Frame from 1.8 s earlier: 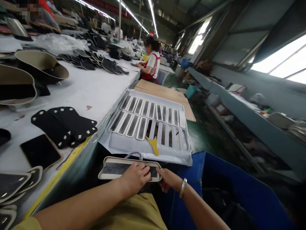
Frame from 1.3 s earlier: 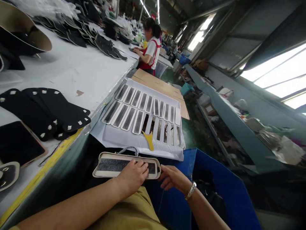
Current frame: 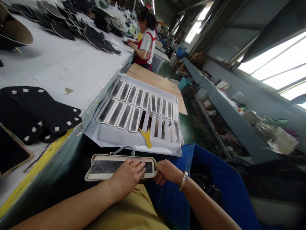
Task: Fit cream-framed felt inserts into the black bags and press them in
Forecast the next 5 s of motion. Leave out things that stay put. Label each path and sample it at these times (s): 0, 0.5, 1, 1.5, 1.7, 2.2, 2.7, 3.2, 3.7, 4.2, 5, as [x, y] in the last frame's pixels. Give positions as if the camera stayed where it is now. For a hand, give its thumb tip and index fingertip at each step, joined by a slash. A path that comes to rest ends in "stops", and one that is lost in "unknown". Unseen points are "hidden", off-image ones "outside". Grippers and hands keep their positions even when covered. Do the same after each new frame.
left hand: [140, 176]/[145, 170] [142, 175]/[145, 169] [141, 175]/[145, 169] [141, 176]/[145, 170] [141, 176]/[145, 169] [142, 182]/[147, 169] [143, 186]/[148, 170] [142, 187]/[147, 170] [143, 187]/[147, 170] [143, 186]/[147, 169] [141, 175]/[146, 168]
right hand: [155, 168]/[154, 174] [154, 170]/[154, 175] [153, 167]/[153, 174] [155, 167]/[153, 174] [155, 169]/[153, 174] [158, 165]/[156, 171] [160, 167]/[157, 170] [159, 167]/[157, 169] [154, 171]/[155, 173] stops

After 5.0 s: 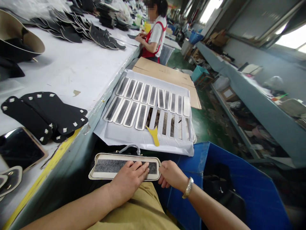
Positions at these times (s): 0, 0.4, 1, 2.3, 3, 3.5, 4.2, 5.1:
black bag with cream-framed felt insert: [125, 167] [125, 167] [125, 167] [139, 169] [138, 169] [132, 169] [132, 170] hidden
left hand: [143, 178]/[149, 170] [143, 177]/[149, 170] [143, 178]/[149, 171] [142, 182]/[153, 172] [144, 182]/[153, 172] [144, 188]/[153, 172] [145, 194]/[152, 172] unknown
right hand: [158, 170]/[159, 176] [158, 172]/[159, 176] [161, 170]/[159, 175] [170, 172]/[165, 174] [164, 169]/[164, 173] [156, 171]/[161, 174] [159, 165]/[157, 173] unknown

